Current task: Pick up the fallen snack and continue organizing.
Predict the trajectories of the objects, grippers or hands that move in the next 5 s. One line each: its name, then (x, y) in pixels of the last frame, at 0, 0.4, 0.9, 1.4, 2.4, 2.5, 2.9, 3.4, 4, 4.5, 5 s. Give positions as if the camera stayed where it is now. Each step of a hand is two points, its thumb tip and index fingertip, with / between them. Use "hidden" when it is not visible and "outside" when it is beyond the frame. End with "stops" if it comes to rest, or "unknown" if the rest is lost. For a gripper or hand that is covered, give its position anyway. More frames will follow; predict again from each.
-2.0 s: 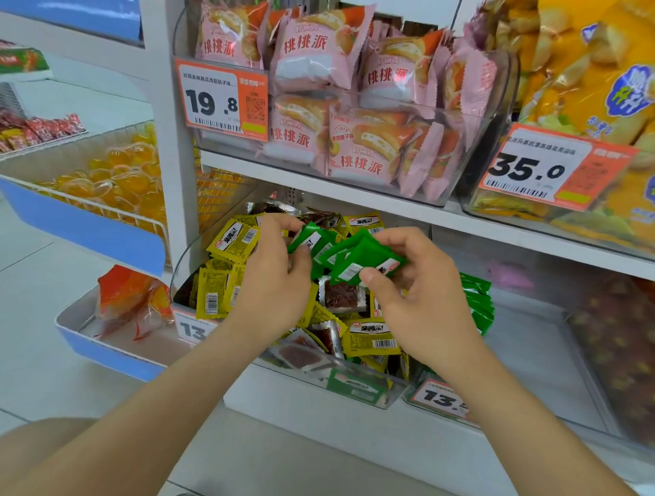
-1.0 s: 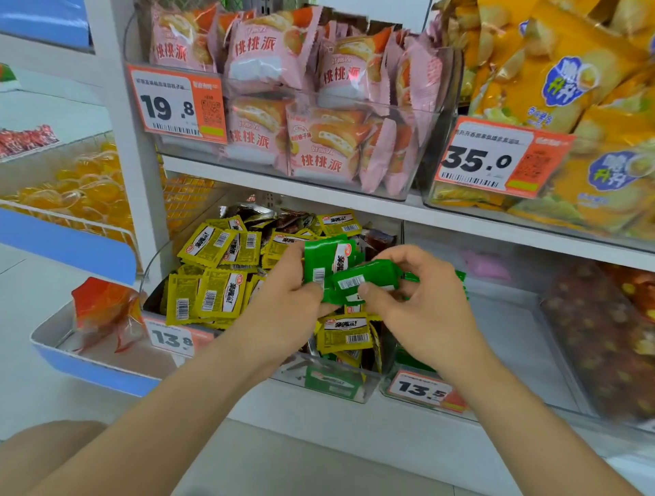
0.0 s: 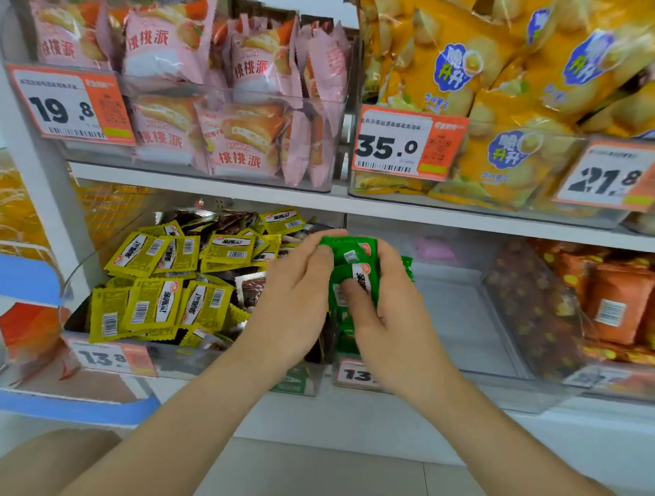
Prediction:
bunch of green snack packets: (352, 271) (407, 304) (393, 298) (398, 304) (394, 299) stops
left hand: (319, 243)/(354, 237) (350, 295)/(358, 276) (354, 303)/(356, 292) (352, 304)/(358, 290) (281, 303)/(294, 285) (233, 311)/(267, 294) (235, 342)/(261, 331) (238, 332)/(239, 316) (187, 254)/(191, 251) (152, 273)/(159, 225) (239, 338)/(242, 315)
right hand: (348, 283)/(345, 245) (425, 319)/(416, 294) (397, 314)/(408, 276) (399, 307)/(416, 292) (404, 287)/(394, 270) (374, 288)/(354, 280) (287, 356)/(266, 309) (287, 266)/(285, 260) (269, 253)/(255, 231) (260, 254)/(233, 239) (261, 358)/(256, 313)

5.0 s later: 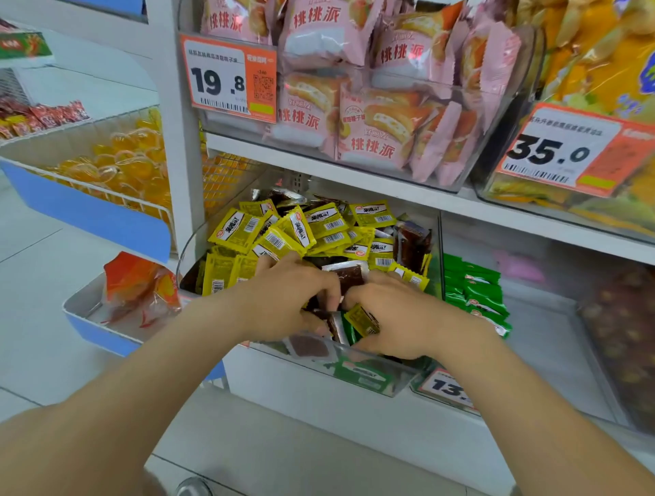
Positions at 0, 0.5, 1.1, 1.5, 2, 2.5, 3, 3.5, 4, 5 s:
stack of green snack packets: hidden (327, 274) (358, 250) (381, 276) (374, 267) (376, 264) (312, 241) (323, 260) (335, 273) (314, 258)
green snack packet: hidden hidden hidden hidden (321, 298) (331, 253) hidden hidden hidden hidden
left hand: (332, 326)/(337, 304) (287, 262)/(298, 267) (350, 284)/(351, 280) (338, 316)/(338, 304) (313, 290)/(309, 282) (339, 260)/(347, 257) (311, 240)/(304, 230) (319, 263)/(316, 240) (330, 274)/(330, 251) (321, 260)/(314, 243)
right hand: (348, 350)/(343, 304) (360, 296)/(362, 299) (361, 254)/(367, 237) (394, 272)/(397, 233) (384, 258)/(386, 236) (391, 260)/(393, 245) (344, 300)/(359, 282) (383, 322)/(371, 315) (379, 336)/(367, 336) (361, 358)/(335, 308)

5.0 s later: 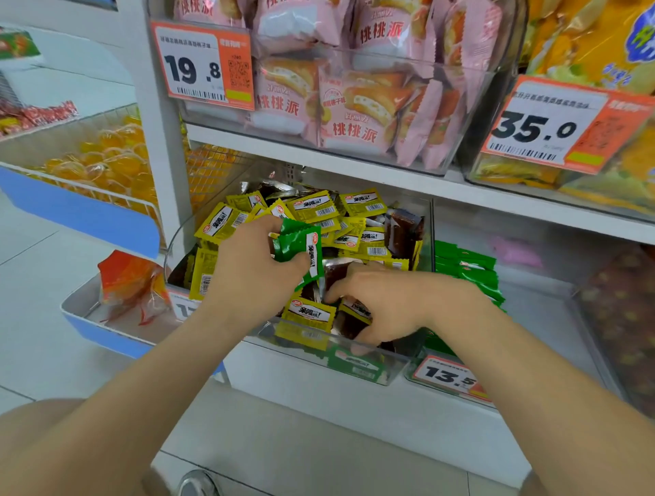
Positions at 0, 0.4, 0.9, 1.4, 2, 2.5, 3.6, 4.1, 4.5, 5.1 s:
stack of green snack packets: (301, 248) (301, 260) (305, 260) (306, 262) (292, 243) (293, 240) (302, 256) (300, 240) (360, 254) (478, 284)
green snack packet: hidden (341, 324) (341, 324) (346, 324) (356, 249) (346, 239) hidden hidden hidden hidden
green snack packet: hidden hidden hidden hidden hidden (346, 315) (346, 315) (346, 316) (363, 267) hidden
left hand: (308, 250)/(300, 232) (300, 266)/(293, 246) (303, 268)/(294, 241) (303, 269)/(294, 242) (294, 244)/(281, 222) (302, 239)/(291, 216) (306, 254)/(305, 245) (297, 245)/(293, 216) (341, 264)/(358, 231) (448, 261)/(461, 264)
right hand: (353, 348)/(327, 299) (362, 356)/(367, 317) (350, 351)/(348, 316) (341, 353)/(379, 318) (344, 253)/(348, 247) (356, 246)/(362, 225) (349, 286)/(354, 290) (353, 312)/(346, 295) (381, 254)/(376, 232) (486, 285)/(486, 247)

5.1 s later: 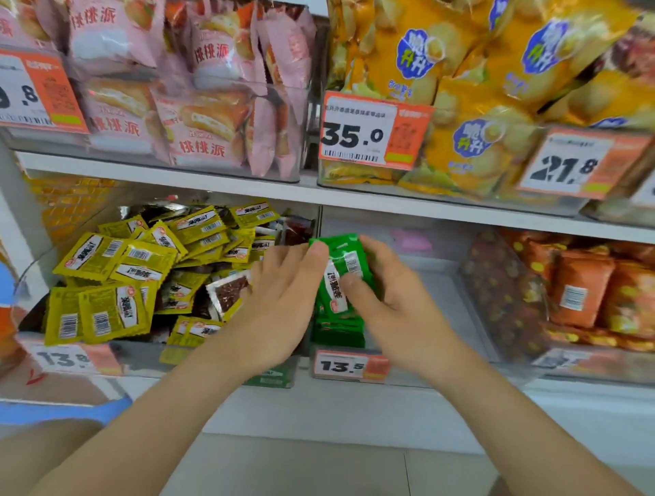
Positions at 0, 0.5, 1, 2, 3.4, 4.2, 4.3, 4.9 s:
stack of green snack packets: (341, 276) (379, 299) (371, 311) hidden (328, 311) stops
handful of green snack packets: hidden hidden hidden hidden (236, 301) (259, 288) (264, 283) (284, 269)
left hand: (308, 259)/(324, 260) (326, 296)/(335, 280) (326, 302)/(339, 288) (252, 339)/(261, 349) (185, 290)/(199, 270) (217, 333)/(218, 278) (220, 321)/(228, 294) (242, 343)/(233, 312)
right hand: (346, 276)/(344, 242) (379, 324)/(373, 291) (375, 310)/(388, 262) (307, 317)/(277, 323) (213, 335)/(242, 287) (253, 298)/(255, 267) (261, 292)/(259, 264) (286, 276)/(267, 255)

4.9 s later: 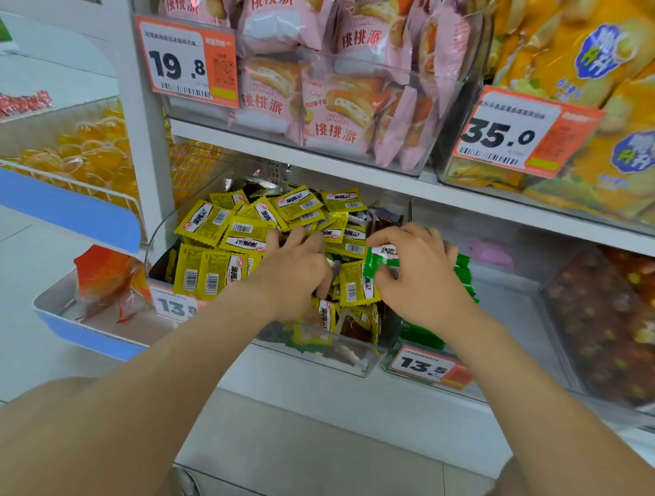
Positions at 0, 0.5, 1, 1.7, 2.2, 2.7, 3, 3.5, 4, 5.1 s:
handful of green snack packets: (381, 261) (336, 263) (283, 230) (276, 233) (273, 228) (260, 222) (254, 217) (251, 206) (271, 225) (292, 235)
green snack packet: hidden hidden hidden hidden hidden hidden hidden (313, 235) (325, 282) (340, 226)
left hand: (326, 325)/(320, 294) (307, 252)/(308, 241) (278, 228)/(274, 229) (266, 232)/(261, 222) (263, 227)/(256, 218) (249, 221)/(241, 210) (242, 215)/(235, 207) (244, 205)/(238, 195) (254, 230)/(262, 215) (281, 235)/(281, 201)
right hand: (382, 269)/(365, 245) (337, 251)/(348, 234) (322, 335)/(314, 312) (303, 308)/(285, 291) (314, 296)/(283, 275) (302, 306)/(288, 262) (293, 299)/(295, 265) (314, 249)/(311, 222) (316, 304)/(313, 240) (357, 223)/(354, 217)

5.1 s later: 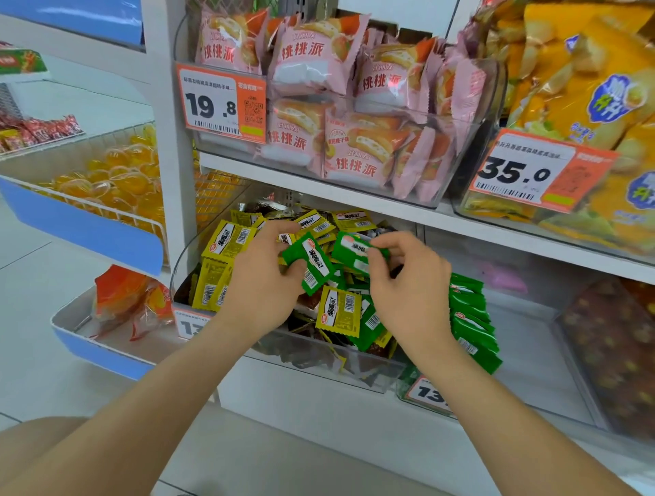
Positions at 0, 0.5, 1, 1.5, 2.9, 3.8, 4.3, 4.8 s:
handful of green snack packets: (310, 262) (363, 269) (371, 270) (332, 259) (319, 261) (309, 263) (298, 259) (337, 287)
green snack packet: hidden (326, 277) (303, 256) hidden hidden hidden hidden hidden
green snack packet: hidden hidden hidden hidden (380, 333) (363, 344) (379, 275) (366, 263)
left hand: (299, 261)/(300, 229) (317, 288)/(328, 260) (290, 246)/(299, 259) (327, 266)/(330, 255) (318, 263)/(313, 240) (309, 264)/(300, 238) (297, 265)/(288, 239) (336, 276)/(356, 259)
right hand: (374, 251)/(372, 245) (367, 268)/(361, 259) (376, 269)/(370, 265) (354, 254)/(345, 264) (379, 268)/(364, 254) (355, 339)/(331, 269) (360, 282)/(380, 270) (348, 253)/(378, 262)

